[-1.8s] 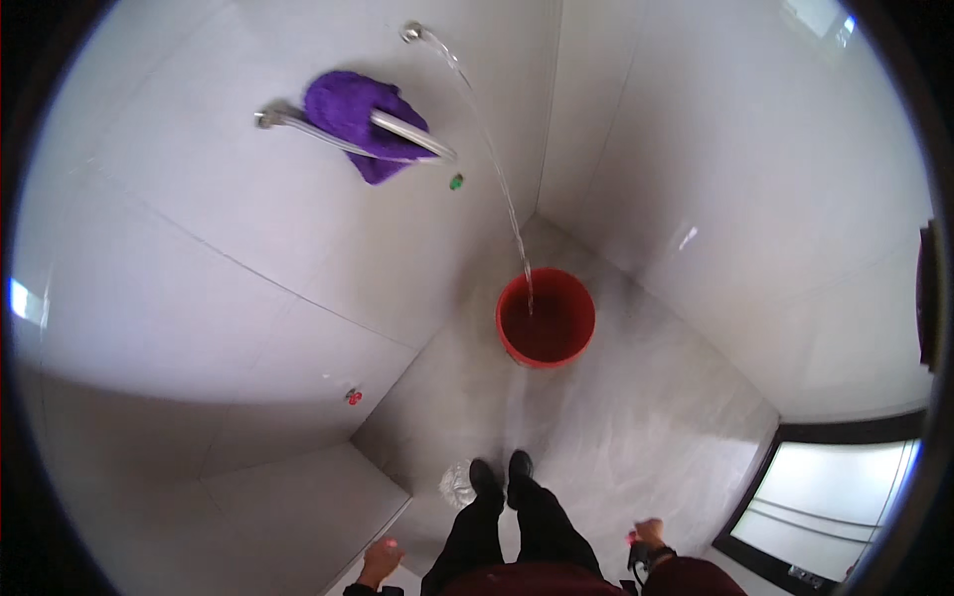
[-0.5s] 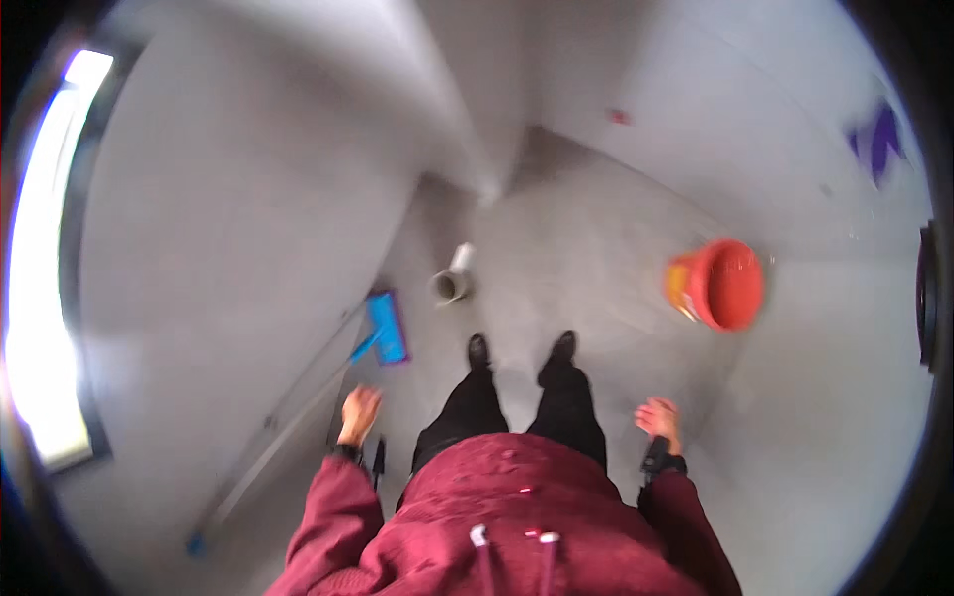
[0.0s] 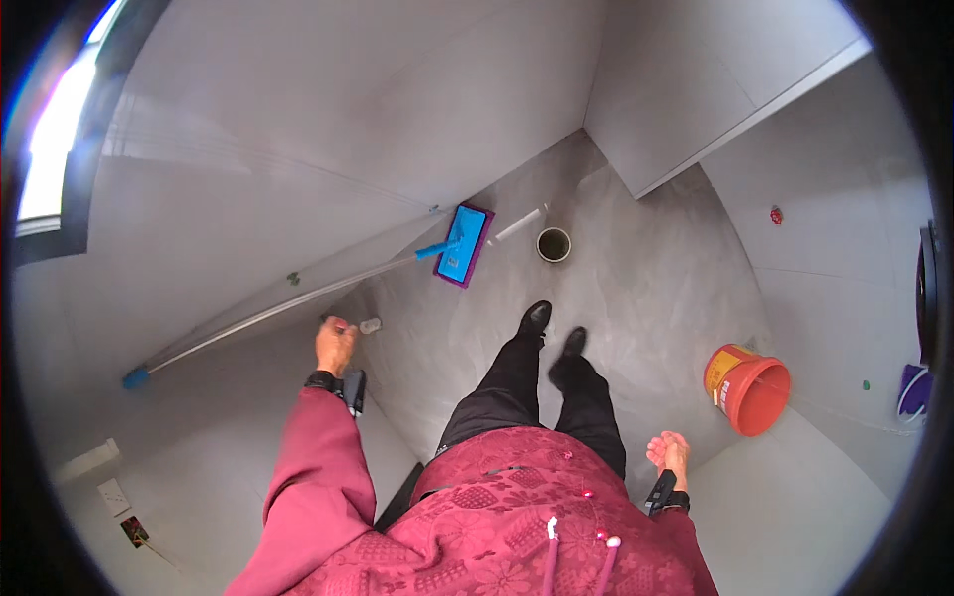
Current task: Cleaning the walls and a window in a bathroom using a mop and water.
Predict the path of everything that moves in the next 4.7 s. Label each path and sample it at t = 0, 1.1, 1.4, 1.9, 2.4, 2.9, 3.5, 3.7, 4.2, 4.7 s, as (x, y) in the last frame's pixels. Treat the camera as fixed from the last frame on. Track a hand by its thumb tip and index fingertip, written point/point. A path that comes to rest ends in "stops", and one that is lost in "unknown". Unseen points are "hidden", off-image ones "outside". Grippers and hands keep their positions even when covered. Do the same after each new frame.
flat mop with blue head, purple pad and metal pole: (429, 252) (429, 252) (430, 249) (436, 267) (560, 311) (665, 331) (670, 372) (633, 386) (678, 396) (683, 383)
left hand: (356, 330)/(347, 326) (279, 326)/(277, 295) (278, 319)/(273, 296) (267, 344)/(260, 332) (305, 437)/(281, 418) (383, 419)/(369, 401) (366, 365)/(366, 335) (370, 364)/(368, 334) (443, 365)/(436, 347) (447, 379)/(439, 361)
right hand: (668, 434)/(665, 433) (567, 496)/(567, 493) (570, 494)/(570, 493) (552, 418)/(549, 416) (549, 402)/(520, 407) (730, 449)/(734, 449) (764, 468)/(767, 466) (764, 464)/(769, 456) (751, 466)/(765, 453) (745, 444)/(760, 436)

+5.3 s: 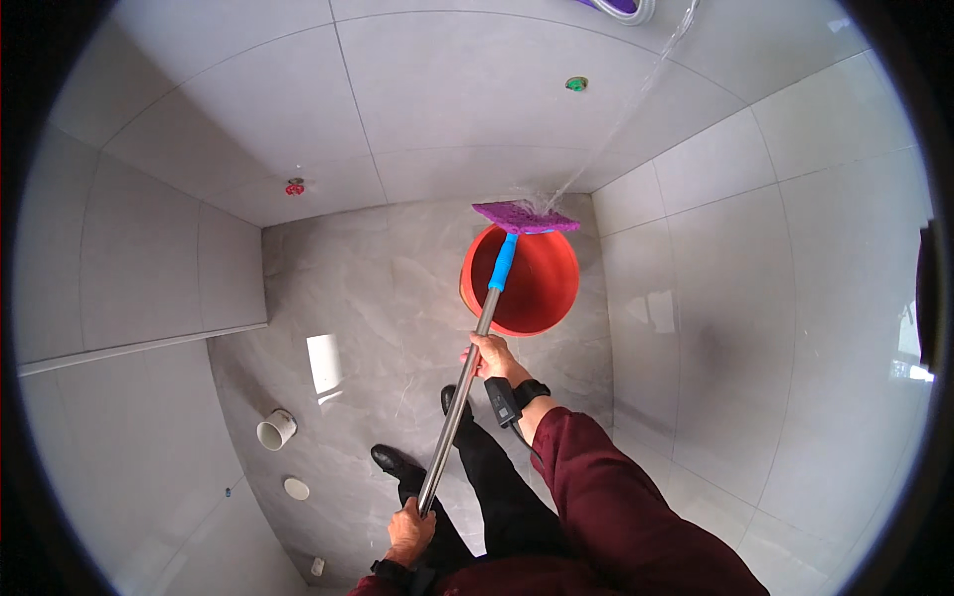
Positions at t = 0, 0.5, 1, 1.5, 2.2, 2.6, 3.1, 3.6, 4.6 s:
flat mop with blue head, purple pad and metal pole: (501, 270) (514, 276) (504, 277) (509, 274) (506, 271) (503, 272) (508, 270) (501, 272) (488, 299)
left hand: (435, 515)/(418, 511) (432, 508)/(419, 504) (441, 511)/(430, 510) (451, 504)/(438, 503) (455, 515)/(436, 517) (440, 512)/(422, 511) (430, 509)/(410, 507) (442, 518)/(425, 517) (419, 521)/(405, 517)
right hand: (469, 332)/(472, 337) (481, 344)/(484, 344) (545, 238)/(572, 242) (543, 224)/(543, 222) (540, 214)/(536, 214) (553, 223)/(546, 222) (560, 220)/(553, 220) (538, 211)/(532, 212) (541, 265)/(533, 270)

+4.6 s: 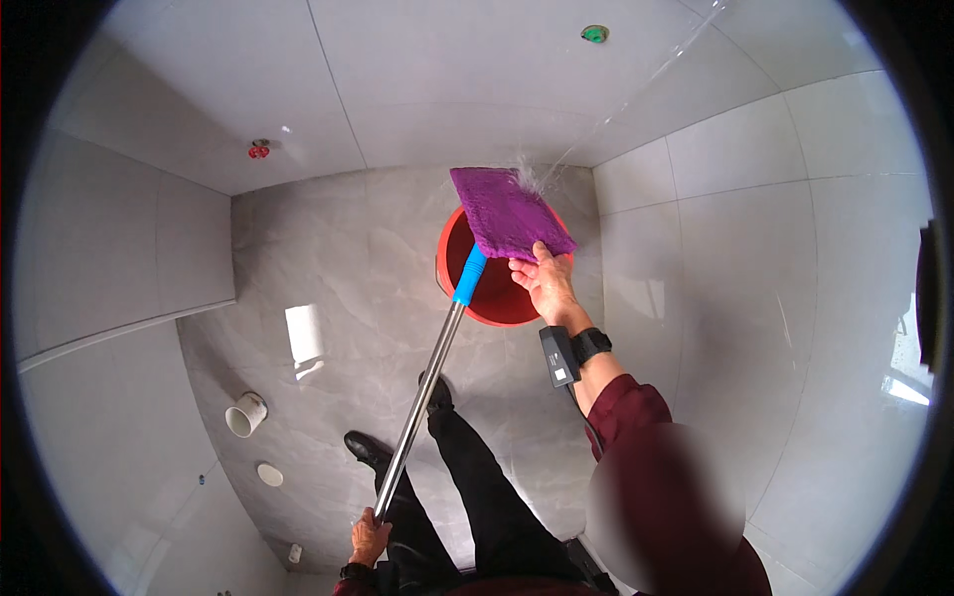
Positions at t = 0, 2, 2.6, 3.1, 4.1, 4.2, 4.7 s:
flat mop with blue head, purple pad and metal pole: (470, 279) (395, 325) (361, 323) (376, 317) (385, 345) (385, 349) (378, 364)
left hand: (390, 528)/(375, 523) (290, 572)/(288, 576) unknown
right hand: (538, 240)/(528, 245) (491, 293)/(481, 291) (469, 343)/(457, 336) (437, 317)/(449, 299) (484, 296)/(485, 302) (484, 295)/(487, 306) (497, 280)/(511, 299)

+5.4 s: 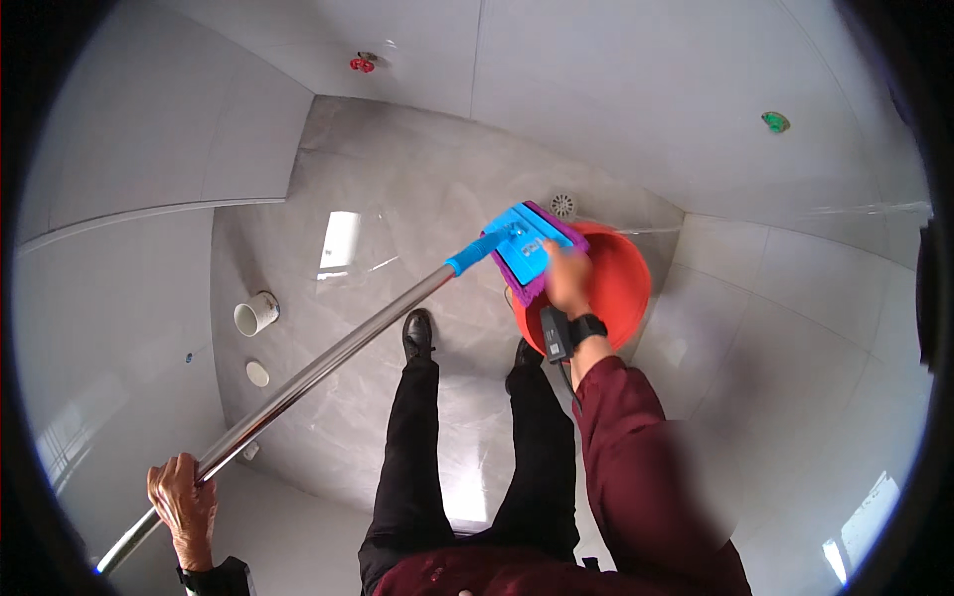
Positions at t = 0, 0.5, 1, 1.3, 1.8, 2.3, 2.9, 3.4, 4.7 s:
flat mop with blue head, purple pad and metal pole: (468, 258) (463, 293) (473, 270) (473, 282) (467, 293) (469, 350) (481, 350) (487, 301) (508, 291)
left hand: (203, 478)/(190, 478) (179, 499)/(176, 505) (196, 479)/(194, 481) (206, 472)/(202, 475) (225, 485)/(221, 485) (216, 547)/(211, 551) (241, 561)/(232, 560) (280, 519)/(273, 516) (310, 538)/(301, 538)
right hand: (549, 244)/(554, 264) (564, 301)/(563, 296) (558, 284)/(565, 280) (560, 287)/(567, 286) (561, 272)/(562, 280) (578, 326)/(578, 326) (580, 329)/(583, 324) (564, 269)/(569, 288) (587, 266)/(587, 284)

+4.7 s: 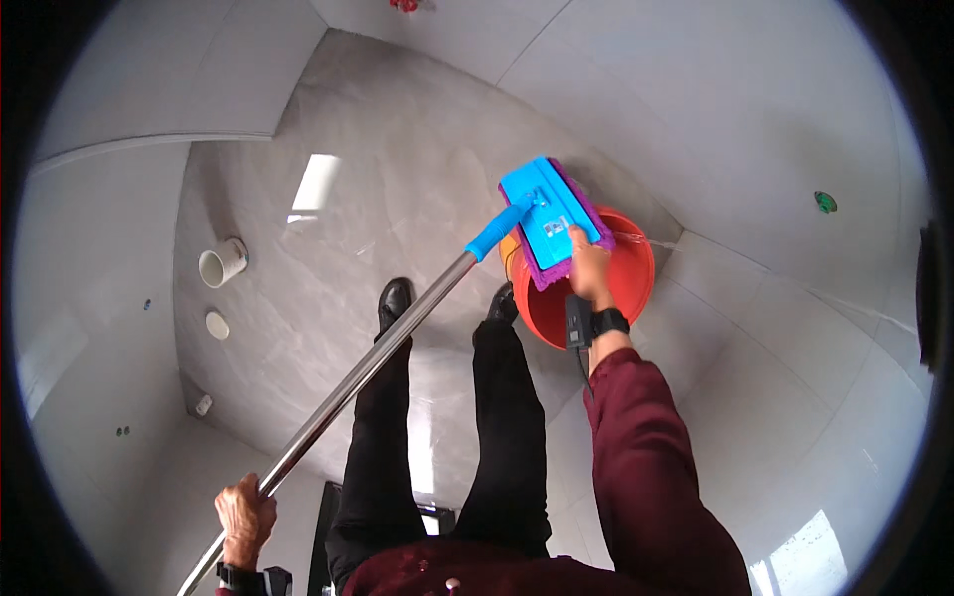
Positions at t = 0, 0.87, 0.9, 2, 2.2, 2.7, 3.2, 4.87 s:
flat mop with blue head, purple pad and metal pole: (490, 238) (480, 284) (487, 299) (333, 357) (271, 463) (298, 475) (292, 449) hidden
left hand: (262, 504)/(253, 504) (277, 531)/(269, 529) (274, 547)/(266, 544) (289, 485)/(277, 487) (290, 510)/(276, 512) (291, 535)/(285, 528) (297, 551)/(292, 531) (196, 537)/(194, 516)
right hand: (572, 226)/(570, 245) (576, 262)/(578, 278) (583, 280)/(585, 290) (221, 514)/(209, 436) unknown

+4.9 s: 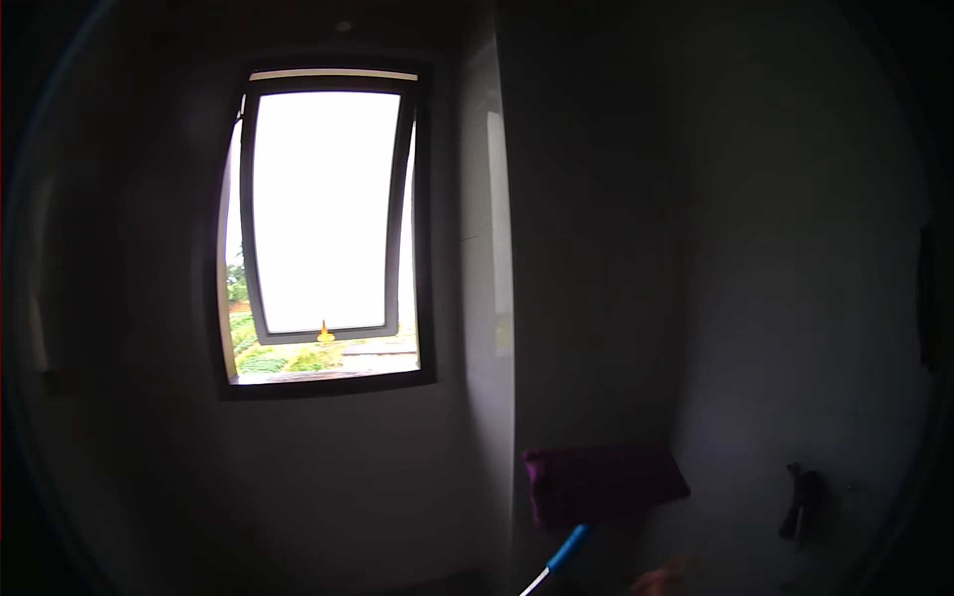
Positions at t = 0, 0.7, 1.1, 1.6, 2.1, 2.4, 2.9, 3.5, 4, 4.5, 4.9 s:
flat mop with blue head, purple pad and metal pole: (565, 551) (676, 225) (548, 140) (389, 128) (449, 282) (433, 321) (442, 462) (424, 541) (422, 546) (433, 518) (447, 543)
left hand: outside outside outside (455, 508)/(442, 519) outside outside unknown
right hand: (674, 577)/(669, 587) (574, 502)/(575, 508) (464, 394)/(472, 402) (446, 271)/(460, 266) (387, 535)/(407, 520) (372, 501)/(389, 499) (354, 591)/(366, 593) outside outside outside outside

